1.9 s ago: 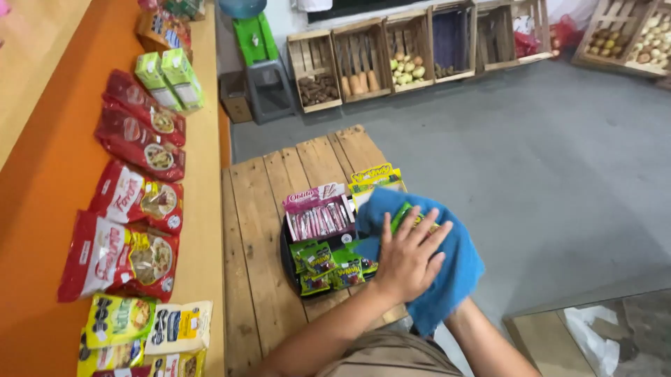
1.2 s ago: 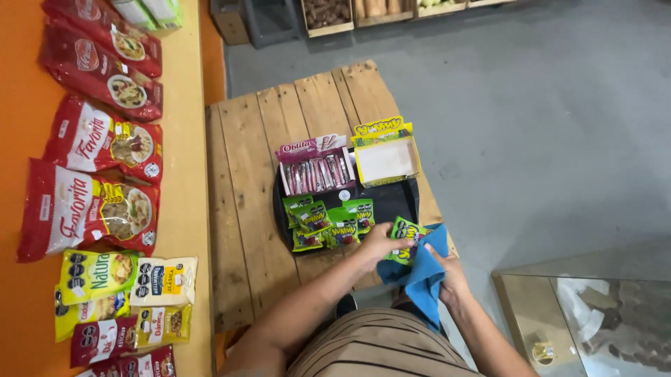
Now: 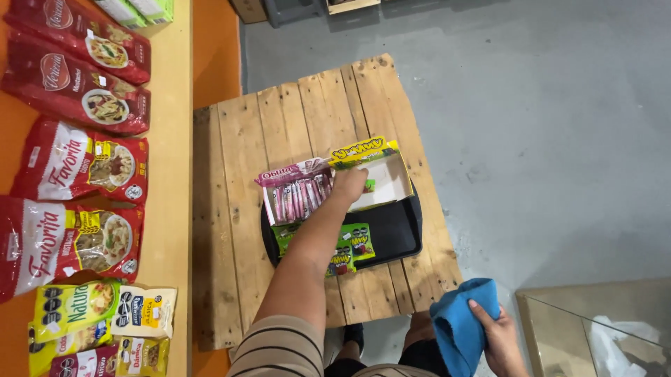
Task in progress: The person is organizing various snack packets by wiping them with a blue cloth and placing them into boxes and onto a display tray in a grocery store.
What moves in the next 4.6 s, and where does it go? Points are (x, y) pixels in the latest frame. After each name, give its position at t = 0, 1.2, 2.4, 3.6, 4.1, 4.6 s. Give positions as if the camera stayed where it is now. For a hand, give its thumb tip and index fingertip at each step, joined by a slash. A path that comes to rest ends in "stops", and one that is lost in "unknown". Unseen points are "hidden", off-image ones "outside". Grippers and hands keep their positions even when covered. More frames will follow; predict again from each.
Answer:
blue cloth: (459, 323) (453, 327) (407, 368) (436, 354) (449, 332) (449, 283)
green Yummy candy packet: (363, 183) (350, 177) stops
green Yummy candy packet: (358, 242) (358, 242) (416, 313) (415, 300) (428, 282) (398, 218)
left hand: (357, 183)/(361, 180) (354, 196)/(347, 206) (396, 337)/(384, 322) (420, 320)/(414, 293) (403, 256)/(402, 248) (386, 220)/(386, 211)
right hand: (471, 301)/(476, 299) (471, 302)/(468, 299) (456, 307)/(422, 293) (428, 321)/(434, 312) (446, 299)/(451, 290) (447, 261)/(453, 264)

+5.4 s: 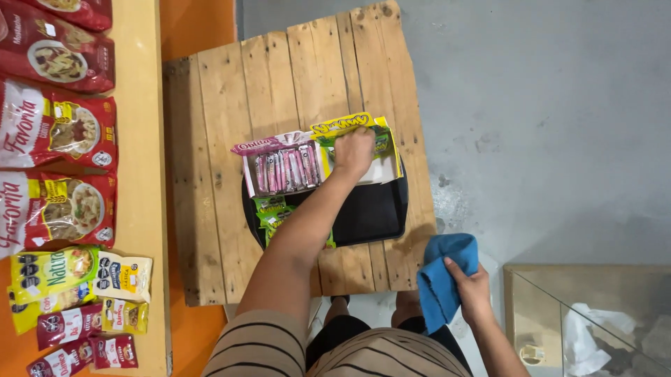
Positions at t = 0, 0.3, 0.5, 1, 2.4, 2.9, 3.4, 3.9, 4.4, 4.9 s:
blue cloth: (443, 278) (438, 283) (433, 285) (424, 286) (393, 373) outside outside outside outside (450, 326)
green Yummy candy packet: hidden hidden hidden hidden (400, 348) outside outside outside (462, 348) (375, 213)
left hand: (363, 144)/(366, 143) (368, 137)/(371, 131) (372, 142)/(369, 135) (314, 219)/(320, 209) outside outside outside outside/(462, 369) (457, 375)/(459, 321) (373, 219)/(371, 201)
right hand: (447, 259)/(454, 255) (440, 263)/(449, 258) (436, 267)/(445, 262) (460, 267)/(437, 258) outside/(439, 329) outside outside outside outside (488, 306)/(485, 318)

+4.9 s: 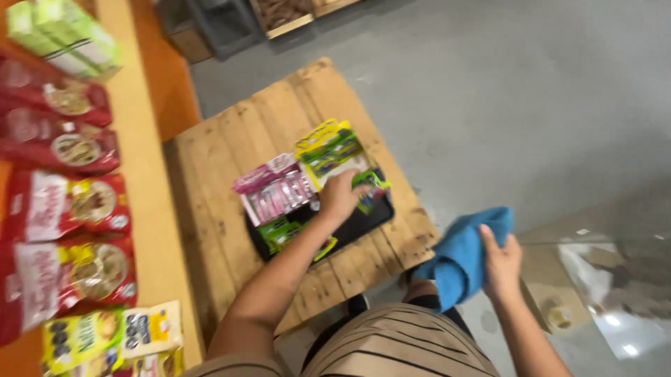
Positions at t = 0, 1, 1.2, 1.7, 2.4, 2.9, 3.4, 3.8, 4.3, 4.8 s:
blue cloth: (464, 257) (468, 261) (467, 264) (449, 253) (529, 239) (479, 350) (532, 367) outside (493, 321) (482, 268)
green Yummy candy packet: (370, 187) (329, 159) (325, 165) stops
green Yummy candy packet: (320, 239) (320, 239) (320, 239) (330, 213) (511, 294) (481, 302) (485, 347) outside (440, 292) (450, 282)
left hand: (370, 189)/(364, 177) (315, 154)/(320, 146) (316, 167)/(316, 167) (331, 221)/(327, 219) (514, 347)/(524, 275) (472, 302)/(495, 252) (520, 359)/(513, 326) (510, 364)/(492, 350) (457, 268)/(487, 294) (469, 301)/(477, 267)
right hand: (484, 224)/(487, 236) (480, 237)/(481, 237) (481, 238)/(485, 238) (482, 243)/(463, 242) (528, 276)/(496, 250) (504, 305)/(505, 297) (513, 348)/(529, 359) (511, 356)/(529, 376) (468, 369)/(473, 354) (484, 326)/(495, 265)

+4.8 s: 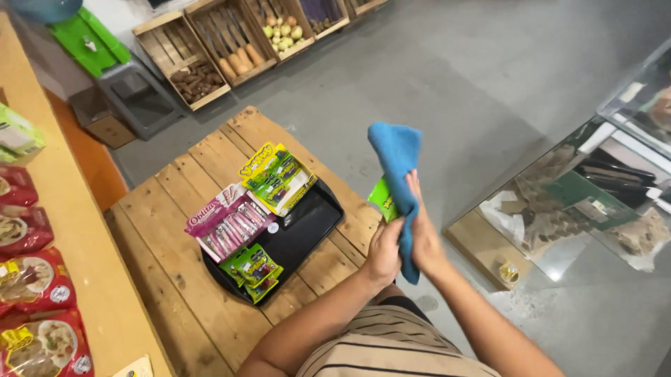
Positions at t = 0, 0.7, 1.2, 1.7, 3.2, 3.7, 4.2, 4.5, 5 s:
blue cloth: (399, 178) (380, 224) (392, 199) (399, 203) (321, 198) (319, 191) (356, 255) (356, 237) (350, 231)
green Yummy candy packet: (384, 199) (352, 185) (283, 169) stops
green Yummy candy packet: (256, 266) (256, 266) (256, 266) (256, 266) (301, 204) (297, 207) (339, 211) (342, 188) (340, 180)
left hand: (402, 211)/(402, 190) (360, 202)/(347, 190) (283, 183)/(277, 180) (286, 184)/(282, 193) (298, 209)/(291, 197) (297, 206)/(320, 187) (328, 181)/(325, 195) (305, 193)/(292, 172) (342, 191)/(324, 160)
right hand: (414, 214)/(409, 177) (368, 189)/(372, 193) (387, 176)/(392, 181) (396, 182)/(403, 189) (321, 219)/(320, 212) (327, 215)/(333, 181) (373, 186)/(337, 194) (353, 193)/(358, 198) (356, 195)/(338, 204)

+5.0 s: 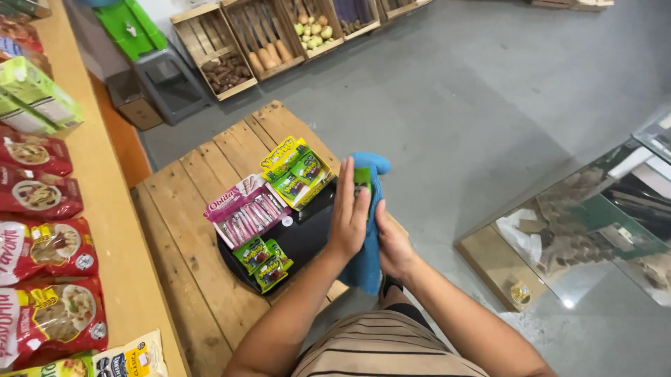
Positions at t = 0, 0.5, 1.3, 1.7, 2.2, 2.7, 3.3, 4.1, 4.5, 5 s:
blue cloth: (368, 230) (372, 237) (410, 217) (413, 222) (392, 232) (396, 233) (300, 219) (351, 249) (385, 210) (393, 211)
green Yummy candy packet: (362, 180) (354, 203) (295, 191) stops
green Yummy candy packet: (270, 273) (270, 273) (270, 273) (270, 273) (270, 273) (272, 264) (301, 222) (316, 215) (354, 174) (366, 189)
left hand: (364, 191)/(349, 159) (348, 192)/(339, 180) (291, 188)/(289, 187) (281, 186)/(278, 176) (256, 264)/(250, 273) (254, 257)/(254, 261) (322, 251)/(315, 250) (311, 211)/(262, 192) (368, 179)/(355, 151) (373, 190)/(347, 187)
right hand: (377, 196)/(358, 203) (363, 206)/(370, 201) (407, 196)/(416, 199) (412, 202)/(417, 202) (395, 218)/(397, 210) (401, 223)/(400, 219) (298, 218)/(292, 200) (320, 202)/(314, 196) (346, 180)/(342, 180) (374, 188)/(374, 188)

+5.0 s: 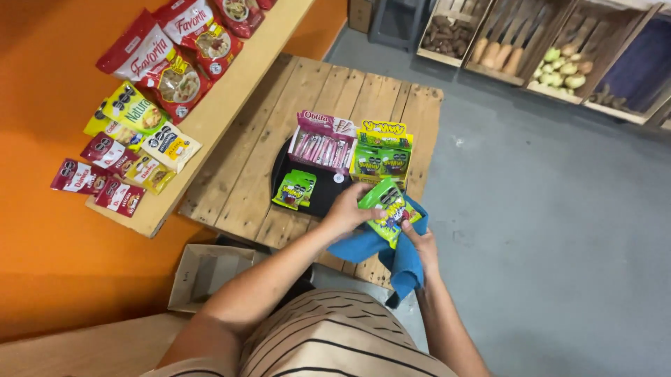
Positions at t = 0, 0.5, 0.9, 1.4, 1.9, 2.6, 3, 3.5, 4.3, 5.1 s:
blue cloth: (390, 249) (428, 269) (427, 291) (414, 271) (395, 241) (446, 151) (459, 199) (453, 263) (412, 266) (408, 273)
green Yummy candy packet: (389, 210) (389, 163) (398, 168) stops
green Yummy candy packet: (292, 193) (292, 193) (292, 193) (292, 193) (297, 195) (416, 161) (479, 181) (465, 228) (404, 223) (373, 160)
left hand: (391, 217)/(380, 193) (378, 169)/(382, 161) (385, 168)/(393, 168) (363, 146)/(362, 142) (297, 192)/(286, 183) (426, 187)/(433, 175) (486, 194)/(493, 165) (482, 220)/(486, 174) (409, 218)/(408, 201) (364, 159)/(375, 162)
right hand: (397, 218)/(402, 220) (444, 249)/(444, 254) (446, 273)/(446, 280) (427, 263)/(432, 263) (405, 236)/(415, 231) (416, 187)/(448, 154) (485, 205)/(510, 185) (483, 205)/(461, 209) (405, 233)/(411, 234) (426, 258)/(425, 267)

